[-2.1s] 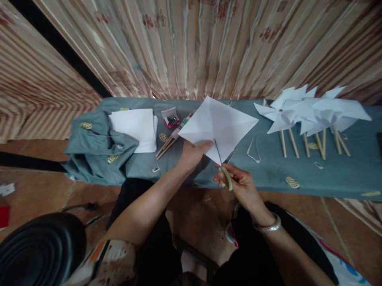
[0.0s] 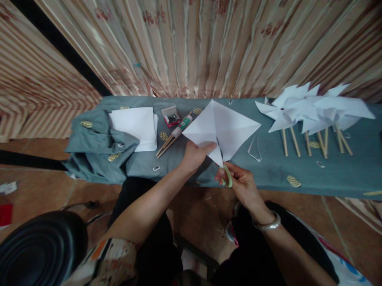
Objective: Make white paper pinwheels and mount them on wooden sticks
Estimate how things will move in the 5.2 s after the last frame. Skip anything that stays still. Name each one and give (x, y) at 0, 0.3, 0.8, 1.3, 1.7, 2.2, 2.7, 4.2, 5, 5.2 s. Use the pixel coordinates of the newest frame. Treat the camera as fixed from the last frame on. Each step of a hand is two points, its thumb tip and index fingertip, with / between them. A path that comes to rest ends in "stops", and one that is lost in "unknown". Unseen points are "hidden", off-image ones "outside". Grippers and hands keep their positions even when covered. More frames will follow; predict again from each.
creased white paper square: (217, 131) (215, 128) (209, 123) (229, 150) (233, 165) (252, 127) (218, 132) (204, 118) stops
green-handled scissors: (224, 167) (224, 168) (243, 173) (280, 150) (267, 156) (287, 145) (253, 140) (219, 167) stops
left hand: (218, 144)/(213, 141) (216, 143)/(210, 138) (209, 137)/(201, 129) (219, 159)/(216, 155) (224, 170)/(219, 168) (222, 145)/(221, 145) (204, 132)/(206, 129) (190, 118)/(187, 115) stops
right hand: (219, 170)/(216, 171) (218, 172)/(215, 172) (242, 181)/(232, 178) (278, 152)/(263, 151) (252, 162)/(254, 158) (268, 137)/(273, 138) (237, 138)/(240, 140) (214, 175)/(208, 171) stops

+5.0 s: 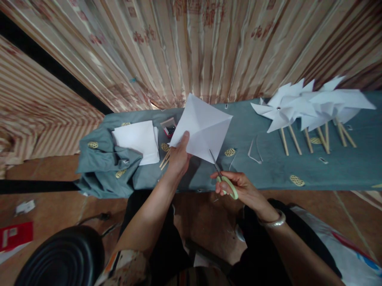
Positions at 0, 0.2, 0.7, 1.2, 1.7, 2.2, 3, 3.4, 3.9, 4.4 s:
creased white paper square: (201, 129) (201, 128) (200, 128) (201, 129) (204, 132) (203, 132) (206, 134) (206, 135) (208, 136) (209, 138)
left hand: (188, 131)/(184, 126) (187, 132)/(184, 126) (187, 131)/(183, 125) (188, 132)/(187, 129) (193, 134)/(192, 133) (191, 134)/(191, 133) (194, 137)/(194, 135) (194, 137)/(193, 136) (196, 138)/(196, 138) (197, 139)/(197, 139)

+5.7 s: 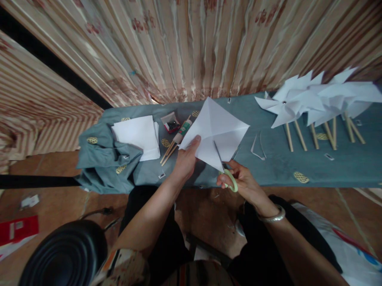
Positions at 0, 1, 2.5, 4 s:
creased white paper square: (213, 134) (212, 134) (241, 167) (210, 116)
green-handled scissors: (225, 169) (224, 168) (282, 160) (245, 155)
left hand: (199, 136)/(201, 136) (199, 136)/(201, 136) (232, 155)/(229, 155) (216, 132)/(202, 117)
right hand: (217, 176)/(215, 164) (216, 176)/(216, 165) (264, 170)/(266, 158) (236, 157)/(228, 154)

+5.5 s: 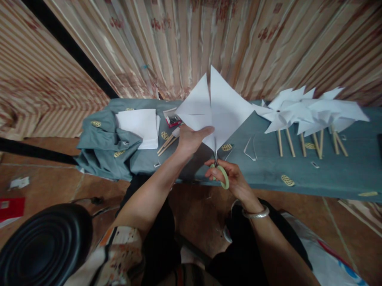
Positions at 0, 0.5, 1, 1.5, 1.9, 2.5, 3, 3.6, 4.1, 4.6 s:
left hand: (215, 128)/(205, 116) (215, 128)/(201, 111) (214, 127)/(200, 108) (213, 126)/(202, 111) (213, 126)/(202, 110) (215, 128)/(205, 116) (213, 130)/(205, 128) (215, 133)/(208, 129) (215, 134)/(209, 130) (215, 135)/(210, 133)

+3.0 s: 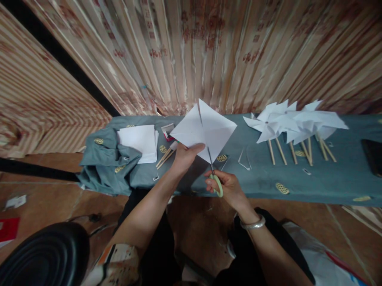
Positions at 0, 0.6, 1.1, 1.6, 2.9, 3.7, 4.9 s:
creased white paper square: (204, 133) (206, 134) (207, 133) (209, 133) (213, 138) (210, 138) (215, 166)
green-handled scissors: (214, 173) (215, 172) (214, 172) (215, 172) (218, 172) (216, 173) (246, 157)
left hand: (206, 145)/(200, 143) (208, 147)/(203, 144) (209, 148)/(203, 144) (209, 149)/(205, 147) (212, 154)/(207, 153) (210, 153)/(206, 150) (208, 175)/(205, 165)
right hand: (204, 180)/(205, 178) (204, 178)/(206, 176) (205, 177)/(205, 175) (205, 177)/(206, 175) (205, 176)/(207, 176) (204, 178)/(205, 174) (235, 163)/(233, 160)

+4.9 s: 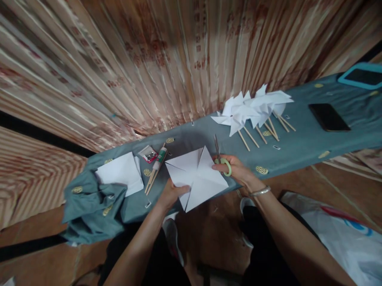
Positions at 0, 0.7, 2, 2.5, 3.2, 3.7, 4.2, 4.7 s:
creased white paper square: (196, 176) (185, 161) (170, 158) (172, 158) (171, 158) (171, 158) (173, 160) (173, 160)
green-handled scissors: (220, 158) (211, 158) (196, 189) stops
left hand: (192, 187)/(188, 177) (191, 173)/(186, 169) (176, 169)/(171, 161) (178, 169)/(171, 160) (176, 170)/(170, 161) (177, 170)/(171, 162) (180, 172)/(174, 162) (180, 172)/(175, 164)
right hand: (211, 167)/(211, 163) (200, 161)/(203, 159) (190, 197)/(191, 201) (190, 197)/(190, 200) (190, 200)/(192, 200) stops

